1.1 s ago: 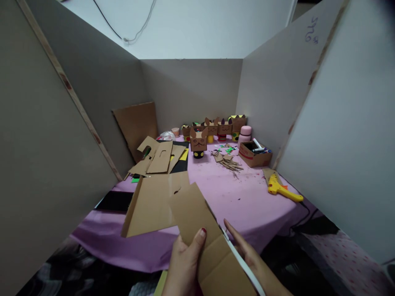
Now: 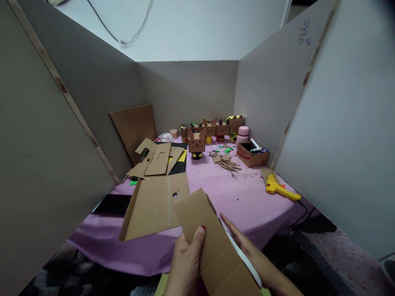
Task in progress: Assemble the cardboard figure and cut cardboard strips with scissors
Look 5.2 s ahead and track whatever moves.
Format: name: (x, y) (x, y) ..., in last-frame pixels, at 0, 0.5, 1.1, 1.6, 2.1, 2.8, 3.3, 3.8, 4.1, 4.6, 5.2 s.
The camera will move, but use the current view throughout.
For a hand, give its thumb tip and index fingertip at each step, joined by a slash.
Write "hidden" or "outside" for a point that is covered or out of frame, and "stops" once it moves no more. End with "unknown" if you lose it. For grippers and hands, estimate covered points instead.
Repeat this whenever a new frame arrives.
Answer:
rectangular creased cardboard piece: (214, 248) (217, 249) (220, 249) (217, 247) (206, 253) (208, 219) (201, 236) (206, 218) (205, 217) (187, 205) (175, 196)
white-handled scissors: (228, 234) (228, 227) (227, 223) (231, 217) (247, 192) (242, 234) (228, 250) (234, 243) (234, 245) (232, 253) (241, 214)
left hand: (204, 226)/(202, 216) (208, 228)/(207, 220) (213, 231)/(214, 225) (210, 226)/(210, 220) (218, 234)/(222, 231) (205, 226)/(210, 221) (190, 217)/(194, 211) (196, 222)/(222, 227) (192, 223)/(220, 227) (175, 212)/(202, 209) (161, 204)/(188, 198)
right hand: (228, 248)/(222, 216) (226, 243)/(221, 211) (225, 238)/(220, 207) (226, 228)/(223, 210) (235, 212)/(233, 193) (228, 239)/(237, 222) (218, 268)/(220, 243) (220, 251)/(227, 231) (219, 254)/(225, 228) (217, 259)/(220, 238) (246, 222)/(243, 208)

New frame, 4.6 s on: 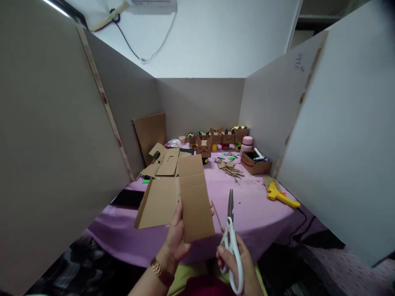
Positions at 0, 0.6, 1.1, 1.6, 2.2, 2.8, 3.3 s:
rectangular creased cardboard piece: (195, 197) (186, 188) (187, 190) (189, 192) (223, 194) (206, 227) (204, 225)
white-handled scissors: (231, 234) (240, 209) (244, 208) stops
left hand: (185, 201)/(207, 201) (175, 193)/(196, 192) (182, 195)/(191, 192) (183, 198)/(186, 194) (219, 233)/(220, 224) (199, 211)/(199, 200) (198, 214)/(199, 206)
right hand: (218, 243)/(222, 230) (246, 220)/(244, 208) (224, 232)/(225, 230) (266, 253)/(263, 256) (230, 216)/(224, 218) (217, 249)/(212, 256) (214, 247)/(209, 253)

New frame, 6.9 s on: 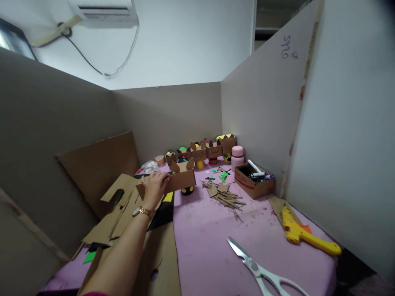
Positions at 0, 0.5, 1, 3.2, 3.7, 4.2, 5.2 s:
rectangular creased cardboard piece: (173, 182) (173, 182) (189, 229) outside outside outside outside
white-handled scissors: (258, 270) (258, 270) (258, 270) hidden hidden hidden outside
left hand: (169, 178)/(170, 178) (169, 178)/(171, 178) (187, 212)/(188, 215) unknown

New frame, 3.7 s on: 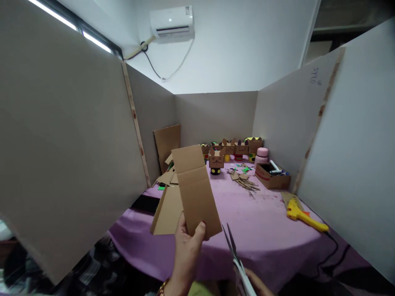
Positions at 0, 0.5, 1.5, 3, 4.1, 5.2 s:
rectangular creased cardboard piece: (196, 192) (200, 197) (207, 200) (211, 213) (214, 230) (219, 234)
white-handled scissors: hidden hidden (239, 259) (246, 262) (250, 270) (252, 268)
left hand: (204, 219)/(195, 206) (207, 221)/(199, 207) (215, 225)/(203, 209) (220, 225)/(215, 215) (220, 229)/(216, 222) (227, 237)/(222, 233)

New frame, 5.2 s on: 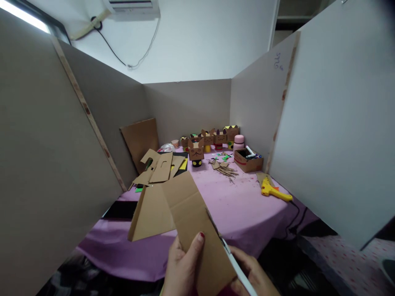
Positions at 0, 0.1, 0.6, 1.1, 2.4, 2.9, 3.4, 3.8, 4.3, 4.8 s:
rectangular creased cardboard piece: (196, 230) (195, 230) (194, 231) (199, 234) (203, 240) (206, 242) (207, 243) (208, 242) (209, 243) (213, 245)
white-handled scissors: (230, 254) (230, 254) (230, 255) (230, 254) (231, 252) (231, 249) (230, 246) (230, 241) (228, 240) (229, 236)
left hand: (203, 232)/(200, 228) (203, 233)/(200, 228) (203, 234)/(198, 229) (198, 228)/(197, 223) (202, 234)/(199, 228) (199, 224)/(197, 218) (193, 217)/(194, 211) (193, 212)/(193, 206) (195, 214)/(197, 210) (197, 217)/(199, 211)
right hand: (228, 292)/(213, 250) (229, 294)/(213, 250) (233, 291)/(215, 248) (225, 294)/(213, 246) outside/(214, 243) (223, 294)/(212, 238) (224, 288)/(214, 246) (221, 271)/(213, 232) (220, 270)/(213, 232) (220, 261)/(213, 232)

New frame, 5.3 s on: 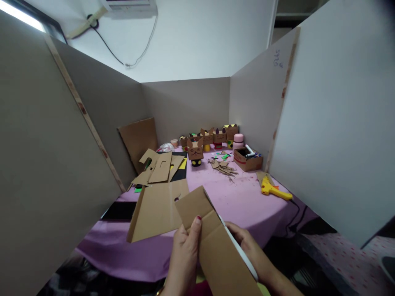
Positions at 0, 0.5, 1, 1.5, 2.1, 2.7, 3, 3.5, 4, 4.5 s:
rectangular creased cardboard piece: (216, 245) (219, 245) (220, 241) (209, 232) (199, 238) (197, 237) (200, 231) (203, 204) (194, 199) (188, 195)
white-handled scissors: (230, 234) (229, 230) (227, 222) (228, 203) (234, 197) (230, 197) stops
thin cardboard strip: hidden hidden hidden (221, 219) (221, 219) (213, 204) (227, 172) (226, 179) (229, 179) (231, 177)
left hand: (203, 218)/(205, 214) (205, 218)/(206, 214) (206, 207)/(208, 212) (199, 203)/(203, 205) (190, 212)/(191, 212) (188, 212)/(188, 211) (191, 208)/(192, 209) (205, 216)/(203, 210) (193, 210)/(193, 205) (186, 209)/(187, 202)
right hand: (218, 253)/(212, 225) (217, 249)/(212, 222) (216, 232)/(213, 215) (222, 208)/(219, 208) (237, 198)/(237, 193) (220, 209)/(220, 207) (222, 177)/(222, 177) (210, 193)/(207, 202) (229, 183)/(230, 179) (233, 179)/(234, 177)

